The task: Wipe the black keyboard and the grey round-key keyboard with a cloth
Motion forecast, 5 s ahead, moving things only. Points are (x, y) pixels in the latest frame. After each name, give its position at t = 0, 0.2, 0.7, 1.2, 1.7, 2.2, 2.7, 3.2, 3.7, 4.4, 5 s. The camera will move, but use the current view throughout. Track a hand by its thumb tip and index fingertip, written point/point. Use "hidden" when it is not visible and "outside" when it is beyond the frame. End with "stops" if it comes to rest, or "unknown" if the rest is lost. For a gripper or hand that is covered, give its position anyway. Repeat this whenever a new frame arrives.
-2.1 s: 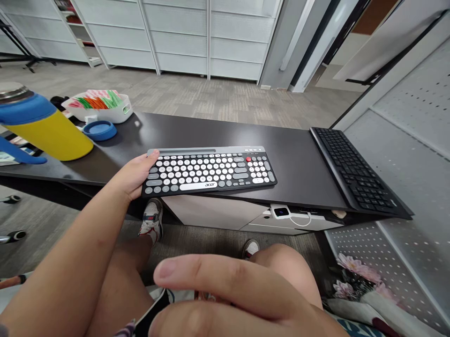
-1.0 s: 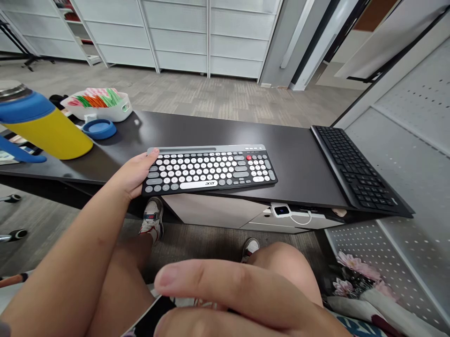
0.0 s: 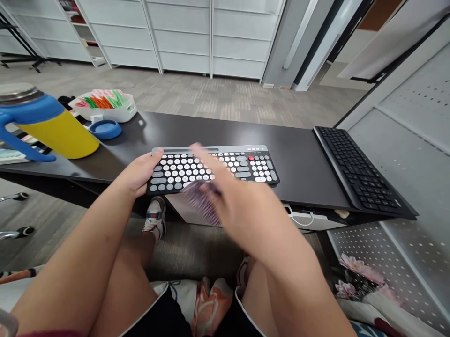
purple patterned cloth: (202, 199) (289, 149) (268, 163) stops
right hand: (212, 191)/(210, 152) (291, 148)/(304, 136) (270, 163)/(269, 163) (269, 165)/(268, 163) (268, 167)/(267, 164) stops

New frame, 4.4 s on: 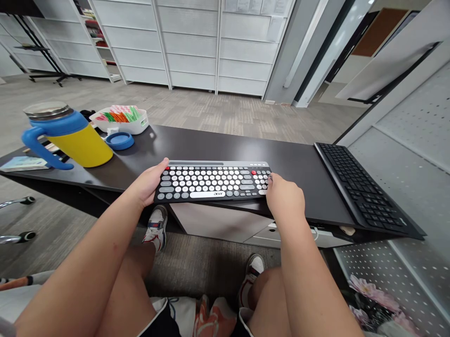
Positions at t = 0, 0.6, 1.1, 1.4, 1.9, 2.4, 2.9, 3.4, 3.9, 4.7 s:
purple patterned cloth: (270, 178) (270, 178) (270, 179) (269, 179) (269, 178) (270, 179) (271, 179) (270, 180) (236, 193) (137, 239)
right hand: (271, 182)/(273, 179) (271, 182)/(272, 179) (271, 182)/(272, 180) (272, 182)/(272, 180) (271, 182)/(272, 180) (271, 182)/(272, 179) (273, 181)/(272, 179) (273, 185)/(274, 182) (223, 202)/(220, 185) (148, 237)/(138, 224)

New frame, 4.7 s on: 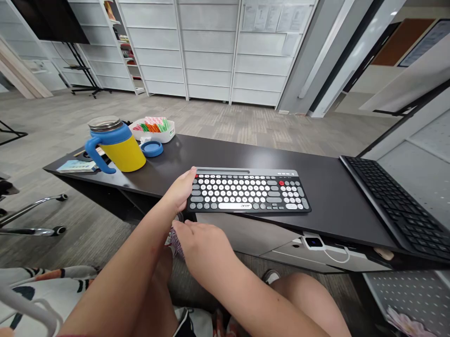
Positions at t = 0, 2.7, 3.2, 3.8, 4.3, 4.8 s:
grey round-key keyboard: (248, 191) (254, 201) (254, 201) (254, 201) (240, 192) (238, 193)
purple patterned cloth: (176, 240) hidden hidden (390, 267) (293, 185) (292, 185)

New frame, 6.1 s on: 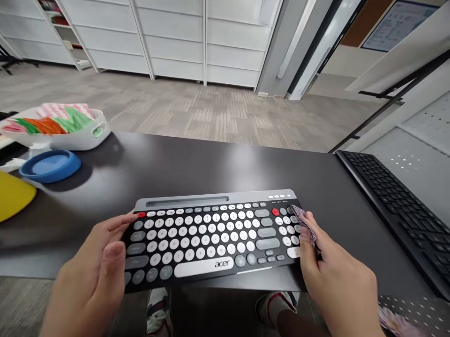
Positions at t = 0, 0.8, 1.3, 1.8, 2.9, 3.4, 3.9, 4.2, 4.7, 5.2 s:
grey round-key keyboard: (220, 224) (222, 219) (226, 218) (222, 219) (228, 218) (228, 218) (231, 219) stops
purple patterned cloth: (304, 225) (280, 266) (270, 269) (330, 304) (270, 264) (269, 273) stops
right hand: (305, 234)/(306, 216) (288, 281)/(274, 254) (272, 276)/(261, 264) (351, 284)/(311, 273) (275, 281)/(268, 257) (271, 289)/(264, 266) (270, 294)/(264, 269) stops

